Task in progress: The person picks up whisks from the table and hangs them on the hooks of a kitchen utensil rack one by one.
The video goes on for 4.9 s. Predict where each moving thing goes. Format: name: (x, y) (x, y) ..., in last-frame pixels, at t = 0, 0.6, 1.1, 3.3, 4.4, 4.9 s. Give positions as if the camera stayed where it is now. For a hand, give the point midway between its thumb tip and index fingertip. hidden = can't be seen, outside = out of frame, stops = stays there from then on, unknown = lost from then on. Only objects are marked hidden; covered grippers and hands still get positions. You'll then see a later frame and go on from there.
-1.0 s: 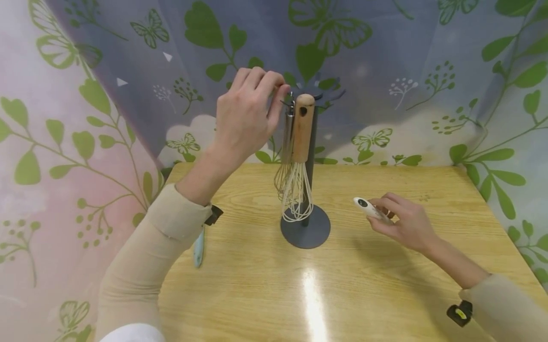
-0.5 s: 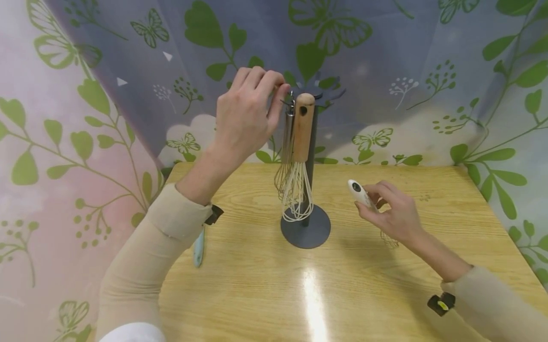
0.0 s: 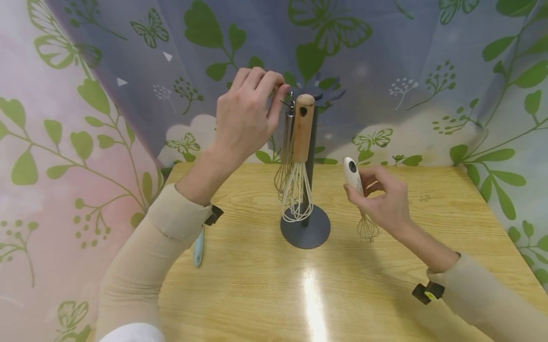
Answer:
white-handled whisk: (358, 192) (349, 172) (341, 162) (332, 154) (325, 151) (327, 150)
right hand: (348, 181) (342, 165) (335, 155) (327, 140) (322, 138) (336, 116)

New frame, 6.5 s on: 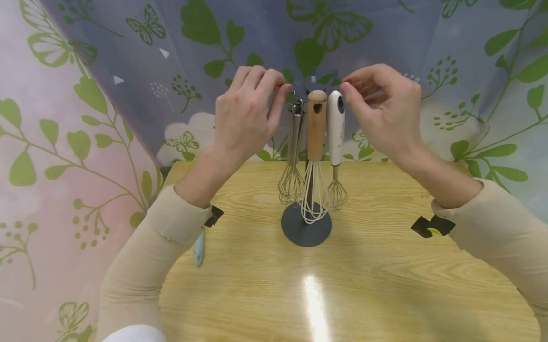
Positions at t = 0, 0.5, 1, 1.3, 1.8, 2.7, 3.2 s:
left hand: (285, 90) (284, 92) (290, 96) (290, 97) (297, 103) (253, 134) unknown
right hand: (342, 90) (341, 87) (342, 84) (338, 83) stops

